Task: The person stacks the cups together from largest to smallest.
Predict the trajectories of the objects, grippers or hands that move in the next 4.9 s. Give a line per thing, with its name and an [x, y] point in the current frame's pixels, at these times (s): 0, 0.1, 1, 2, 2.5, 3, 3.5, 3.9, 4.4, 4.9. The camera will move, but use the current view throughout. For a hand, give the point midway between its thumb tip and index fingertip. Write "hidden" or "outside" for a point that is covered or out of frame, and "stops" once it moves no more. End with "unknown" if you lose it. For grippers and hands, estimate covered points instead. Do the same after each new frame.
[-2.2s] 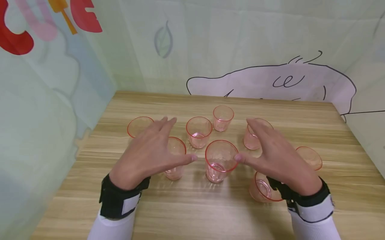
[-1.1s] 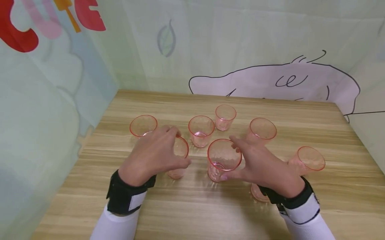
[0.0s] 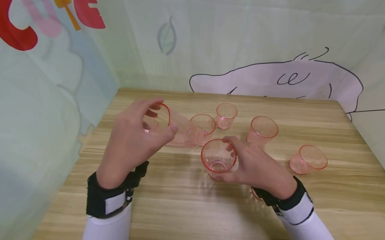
pink transparent cup: [171, 127] [172, 125] [199, 140] [218, 149] [223, 150] [227, 148] [229, 147] [227, 148] stops
left hand: [163, 115] [161, 112] [192, 129] [222, 144] [226, 145] [228, 142] [229, 143] [225, 146] [212, 138] [194, 130]
right hand: [211, 160] [211, 160] [213, 159] [213, 157] [213, 158] [216, 159] [221, 149] [218, 147] stops

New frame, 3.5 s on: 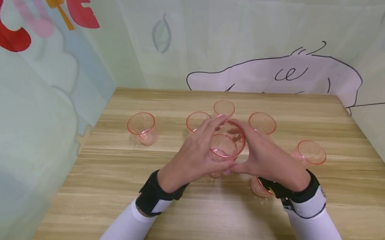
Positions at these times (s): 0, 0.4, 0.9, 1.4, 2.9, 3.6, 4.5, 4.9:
left hand: [225, 141] [221, 143] [208, 136] [190, 129] [154, 115] [149, 115] [142, 121] [145, 119]

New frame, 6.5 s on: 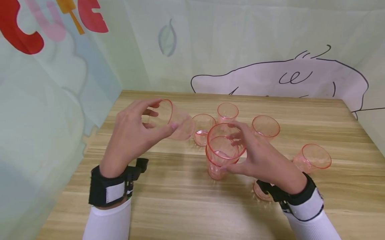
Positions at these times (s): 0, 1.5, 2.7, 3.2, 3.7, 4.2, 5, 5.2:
pink transparent cup: [171, 121] [202, 124] [221, 131] [226, 136] stops
left hand: [164, 113] [184, 115] [218, 129] [225, 133] [222, 133] [220, 134] [209, 133] [207, 132]

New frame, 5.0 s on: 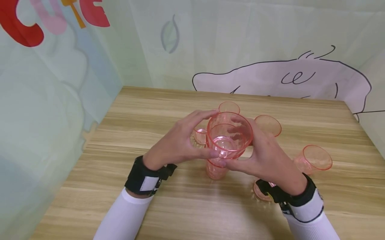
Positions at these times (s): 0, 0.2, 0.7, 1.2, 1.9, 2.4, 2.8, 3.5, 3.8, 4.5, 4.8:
pink transparent cup: [202, 130] [202, 130] [202, 130] [202, 130] [202, 130] [202, 130] [213, 128] [213, 127] [212, 126] [209, 123] [208, 118]
left hand: [211, 132] [209, 131] [201, 126] [200, 123] [199, 122] [198, 124] [199, 123] [200, 121] [200, 120] [198, 119] [195, 114]

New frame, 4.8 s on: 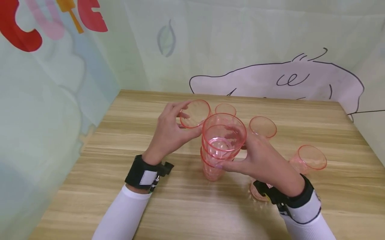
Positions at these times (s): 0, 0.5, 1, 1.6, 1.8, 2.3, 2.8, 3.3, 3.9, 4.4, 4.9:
pink transparent cup: [197, 117] [194, 110] [191, 103] [186, 98] [187, 96] [190, 98] [202, 108] [212, 117] [222, 126] [225, 127] [226, 127]
left hand: [191, 115] [184, 107] [173, 100] [163, 95] [162, 95] [164, 97] [176, 103] [188, 109] [202, 117] [209, 120] [215, 124]

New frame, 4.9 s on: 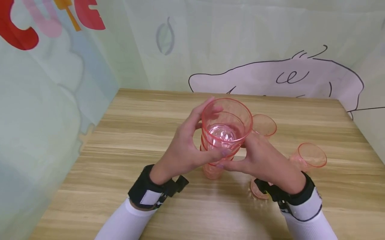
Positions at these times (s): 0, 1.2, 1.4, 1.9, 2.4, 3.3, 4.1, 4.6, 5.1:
pink transparent cup: [262, 188] [262, 188] [262, 188] [262, 188] [262, 188] [259, 181] [265, 170] [263, 167] [263, 164]
left hand: [215, 123] [215, 127] stops
right hand: [210, 146] [236, 148] [239, 152] [245, 162] [245, 170] [247, 173] [252, 162] [253, 158] [255, 155]

